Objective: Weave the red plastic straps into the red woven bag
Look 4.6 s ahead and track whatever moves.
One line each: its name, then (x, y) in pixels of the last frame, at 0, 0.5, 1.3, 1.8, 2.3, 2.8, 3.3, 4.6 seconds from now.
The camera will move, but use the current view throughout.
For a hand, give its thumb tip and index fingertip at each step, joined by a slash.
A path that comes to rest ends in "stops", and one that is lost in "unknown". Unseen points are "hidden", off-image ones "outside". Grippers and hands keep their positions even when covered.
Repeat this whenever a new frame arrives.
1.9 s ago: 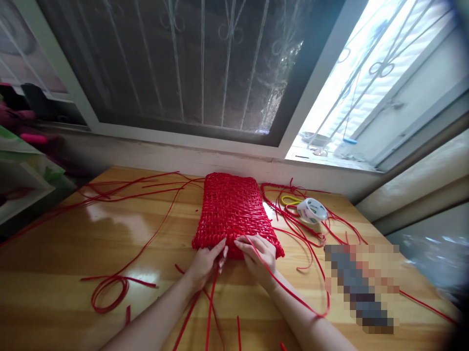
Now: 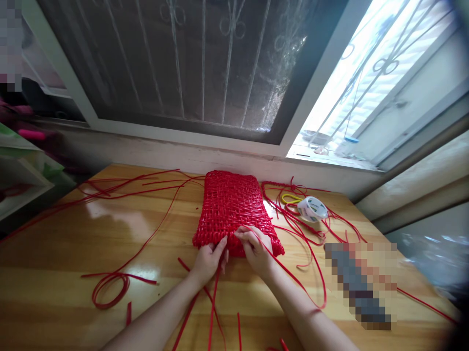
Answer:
long red plastic strap: (303, 290) (302, 292) (308, 283) (307, 279) (310, 272) (305, 292) (306, 289) (304, 292)
left hand: (227, 238)/(228, 262) (227, 238)/(228, 262) (228, 238)/(227, 259) (228, 238)/(227, 262) (227, 238)/(225, 263) (225, 239)/(222, 260) (226, 237)/(218, 259) (228, 236)/(225, 262)

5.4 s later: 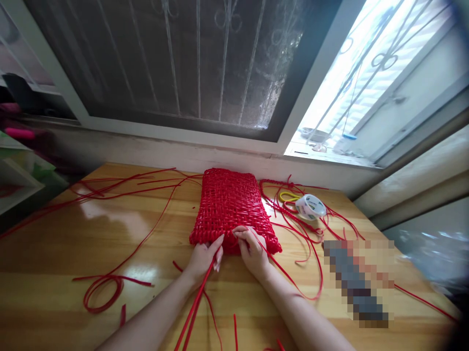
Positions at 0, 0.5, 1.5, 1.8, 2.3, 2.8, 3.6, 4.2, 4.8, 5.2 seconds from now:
long red plastic strap: (299, 291) (299, 290) (300, 288) (298, 290) (301, 285) (300, 290) (299, 288) (303, 281) stops
long red plastic strap: (196, 304) (190, 304) (192, 304) (190, 302) (183, 303) (186, 306) (229, 299) (254, 298) (240, 297) (240, 298)
left hand: (226, 236)/(218, 262) (225, 235)/(217, 259) (224, 235)/(216, 260) (225, 235)/(216, 259) (224, 236)/(215, 255) (226, 237)/(217, 261) (226, 237)/(228, 231) (227, 251)/(233, 239) (231, 245)/(231, 234) (234, 246)/(234, 237)

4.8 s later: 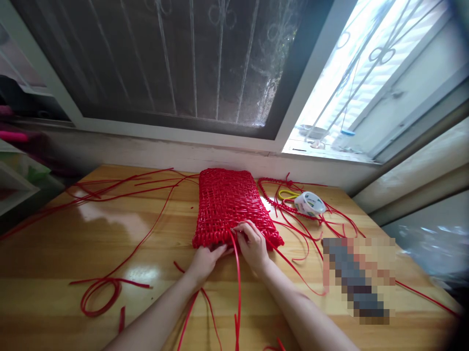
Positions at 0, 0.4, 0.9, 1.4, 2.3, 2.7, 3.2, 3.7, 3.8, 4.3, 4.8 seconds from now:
long red plastic strap: (304, 281) (306, 279) (303, 283) (299, 290) (304, 275) (301, 283) (307, 271) (308, 270) (309, 252) (310, 241) (311, 242)
long red plastic strap: (240, 297) (239, 298) (234, 298) (231, 295) (247, 294) (250, 295) (254, 290) stops
left hand: (230, 245)/(230, 234) (232, 245)/(233, 236) (228, 245)/(228, 241) (226, 242)/(226, 239) (222, 242)/(228, 237) (223, 243)/(230, 237) (222, 235)/(227, 229) (220, 235)/(225, 227) (220, 235)/(225, 228) (220, 235)/(226, 228) (225, 232)/(225, 227)
right hand: (240, 232)/(234, 233) (238, 231)/(233, 232) (237, 232)/(233, 234) (237, 241)/(233, 241) (240, 231)/(234, 230) (237, 232)/(233, 233) (248, 236)/(241, 230) (248, 232)/(239, 228) (251, 228)/(244, 223) (250, 224)/(245, 221) (247, 221)/(242, 220)

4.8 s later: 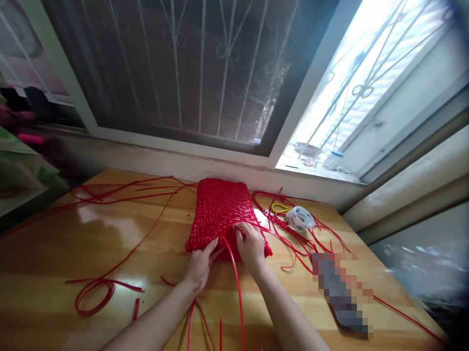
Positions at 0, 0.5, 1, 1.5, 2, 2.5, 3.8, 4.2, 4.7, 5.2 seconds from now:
long red plastic strap: (295, 253) (288, 307) (271, 317) (228, 318) (211, 317) (191, 304) (265, 299) (256, 304) (252, 306) (263, 296)
long red plastic strap: (240, 297) (240, 297) (240, 297) (240, 297) (240, 297) (240, 297) (246, 285) (237, 285) (225, 290) (207, 296)
left hand: (217, 241)/(218, 235) (215, 241)/(217, 234) (217, 243)/(219, 237) (219, 246)/(220, 238) (209, 237)/(218, 238) (211, 232)/(222, 237) (214, 238)/(222, 236) (213, 238)/(221, 237) (215, 238)/(221, 238) (219, 240)/(222, 238)
right hand: (239, 231)/(234, 229) (228, 242)/(221, 232) (226, 243)/(223, 244) (230, 254)/(226, 238) (223, 259)/(215, 255) (226, 257)/(221, 259) (232, 235)/(223, 231) (224, 236)/(221, 235) (216, 254)/(213, 253) (239, 253)/(234, 242)

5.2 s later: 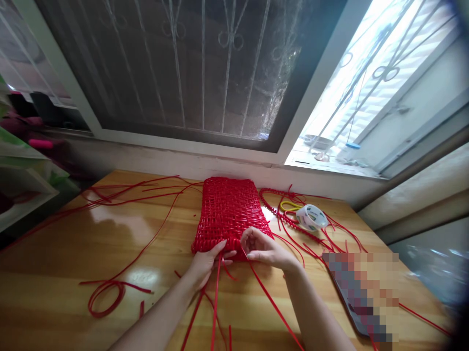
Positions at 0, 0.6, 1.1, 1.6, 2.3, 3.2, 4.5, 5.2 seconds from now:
long red plastic strap: (275, 305) (228, 318) (276, 307) (286, 302) (297, 306) (333, 328) (329, 289) (325, 295)
left hand: (226, 242)/(229, 240) (224, 242)/(227, 242) (225, 242)/(227, 242) (227, 242)/(230, 239) (227, 242)/(230, 255) (225, 243)/(230, 246) (234, 246)/(232, 262) (233, 246)/(232, 263)
right hand: (248, 258)/(242, 245) (228, 267)/(224, 260) (232, 267)/(223, 268) (243, 256)/(236, 257) (241, 236)/(235, 235) (224, 260)/(216, 266) (238, 231)/(227, 223) (250, 239)/(243, 236)

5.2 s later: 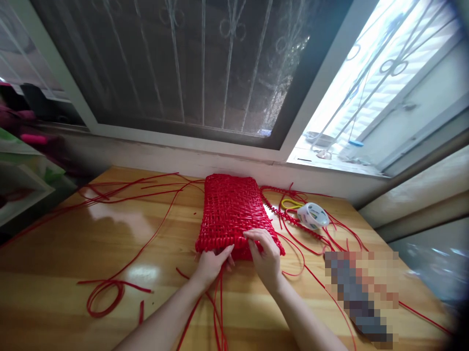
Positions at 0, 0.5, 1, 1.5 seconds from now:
right hand: (252, 239)/(245, 236) (250, 239)/(247, 237) (245, 238)/(245, 237) (243, 241)/(236, 237)

